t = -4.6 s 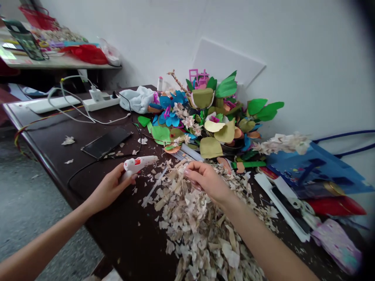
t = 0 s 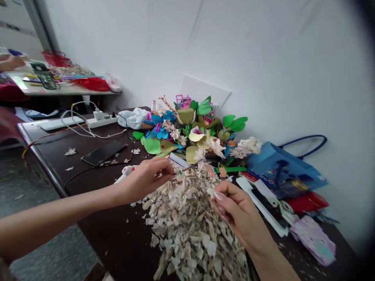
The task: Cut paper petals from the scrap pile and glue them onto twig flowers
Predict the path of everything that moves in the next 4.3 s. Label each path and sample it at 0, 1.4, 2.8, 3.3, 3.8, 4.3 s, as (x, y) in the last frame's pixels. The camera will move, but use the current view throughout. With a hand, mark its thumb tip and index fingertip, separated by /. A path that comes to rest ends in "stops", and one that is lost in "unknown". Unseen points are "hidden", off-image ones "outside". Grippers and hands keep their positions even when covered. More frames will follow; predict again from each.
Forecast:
thin twig with paper flowers: (198, 153) (217, 232) (207, 273) (205, 275) (206, 279) outside
small paper petal: (212, 193) (215, 203) (197, 221) hidden hidden hidden
left hand: (172, 175)/(170, 178) (179, 199)/(185, 205) (191, 223)/(193, 239) (191, 226)/(188, 234) (192, 227)/(190, 235) (192, 227)/(191, 233)
right hand: (215, 192)/(218, 204) (220, 204)/(226, 211) (220, 220)/(213, 236) (211, 225)/(208, 239) (214, 228)/(207, 244) (212, 234)/(205, 248)

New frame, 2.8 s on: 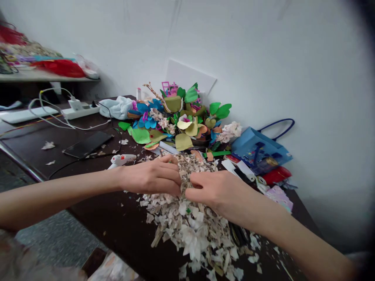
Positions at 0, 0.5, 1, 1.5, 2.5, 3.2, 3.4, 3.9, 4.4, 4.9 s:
thin twig with paper flowers: (191, 225) (189, 226) (190, 228) (191, 231) (192, 230) (194, 229) (195, 229) (195, 232) (197, 231) (197, 206)
left hand: (177, 192)/(180, 205) (177, 194)/(176, 203) (179, 194)/(178, 202) (179, 195)/(179, 201) (179, 196)/(177, 202) (175, 195)/(177, 199) (174, 195)/(176, 200) (173, 196)/(174, 201) (167, 197)/(169, 200) (166, 193)/(166, 194)
right hand: (203, 188)/(197, 201) (196, 194)/(193, 204) (198, 195)/(192, 207) (196, 200)/(191, 211) (195, 205)/(182, 209) (196, 206)/(181, 206) (196, 206)/(181, 207) (192, 206)/(176, 213) (187, 213)/(175, 208) (201, 174)/(198, 171)

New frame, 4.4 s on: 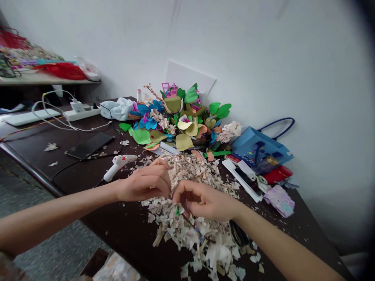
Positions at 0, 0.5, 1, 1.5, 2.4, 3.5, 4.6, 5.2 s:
thin twig with paper flowers: (198, 229) (198, 205) (189, 169) (185, 151) (171, 130) stops
left hand: (168, 196)/(170, 198) (167, 193)/(168, 193) (164, 172)/(166, 173) (160, 163)/(160, 164) (155, 144)/(154, 144) (158, 146)/(156, 146) (158, 149)/(155, 146) (157, 150)/(154, 146)
right hand: (188, 211)/(176, 206) (201, 174)/(198, 170) (203, 176)/(206, 174) (153, 172)/(158, 175) (156, 146)/(161, 147) (162, 145)/(165, 145) (159, 146)/(161, 151) (170, 151)/(171, 156)

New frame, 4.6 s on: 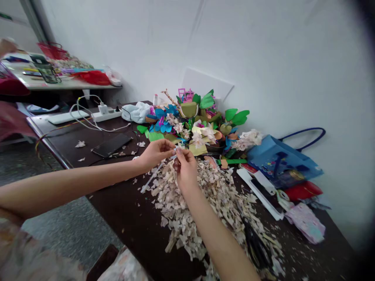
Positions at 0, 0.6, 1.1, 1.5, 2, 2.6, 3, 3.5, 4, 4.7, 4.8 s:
thin twig with paper flowers: (194, 139) (193, 137) (194, 143) (194, 138) (182, 130) (174, 139) (175, 141) (177, 142) stops
left hand: (178, 153)/(174, 150) (176, 154)/(172, 150) (179, 156)/(175, 152) (178, 154)/(174, 150) (165, 138)/(165, 137) (159, 141)/(159, 142) (163, 142)/(162, 144) (163, 145)/(163, 145) (163, 146)/(163, 144) (162, 155)/(160, 139) (183, 178)/(184, 164)
right hand: (179, 150)/(180, 155) (190, 157)/(190, 161) (180, 153)/(180, 157) (195, 157)/(195, 161) (235, 186)/(235, 189) (239, 201)/(241, 209) (241, 198)/(241, 206) (240, 200)/(240, 207) (242, 203)/(242, 208) (246, 211)/(238, 211) (247, 214)/(237, 213)

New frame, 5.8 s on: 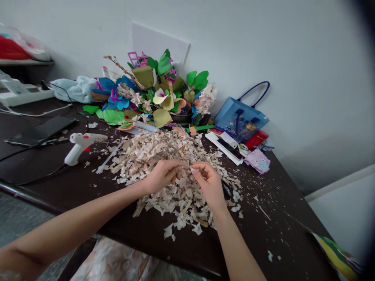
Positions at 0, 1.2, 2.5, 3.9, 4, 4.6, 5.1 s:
pale paper scrap: hidden hidden (183, 176) (185, 171) (185, 172) (185, 172) (182, 164)
black scissors: (226, 188) (226, 188) (226, 188) (226, 188) (226, 188) (226, 188) (216, 181)
left hand: (182, 167)/(188, 171) (184, 173)/(183, 177) (180, 182)/(180, 182) (187, 175)/(184, 178) (189, 177)/(185, 180) (187, 174)/(184, 176) (183, 162)/(177, 169)
right hand: (194, 169)/(193, 169) (211, 166)/(210, 172) (206, 168)/(202, 172) (199, 167)/(191, 175) (191, 172)/(191, 179) (212, 161)/(210, 162) (219, 188)/(225, 188)

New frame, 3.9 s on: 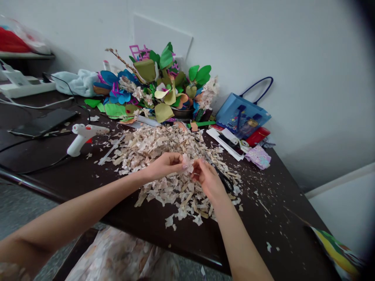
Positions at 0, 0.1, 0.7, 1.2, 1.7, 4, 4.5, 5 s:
pale paper scrap: (187, 162) (187, 163) (187, 164) (184, 156) (185, 156) (181, 156) (182, 159) (183, 164)
black scissors: (223, 180) (223, 180) (223, 180) (218, 174) (232, 175) hidden (213, 180) (211, 181)
left hand: (189, 166)/(186, 169) (191, 168)/(186, 171) (188, 166)/(185, 168) (184, 154)/(179, 161) (184, 154)/(179, 160) (184, 155)/(182, 158) (185, 159)/(183, 158) (185, 165)/(185, 162)
right hand: (200, 158)/(193, 167) (193, 163)/(193, 170) (213, 153)/(211, 154) (219, 181)/(226, 182) (231, 176)/(232, 179) unknown

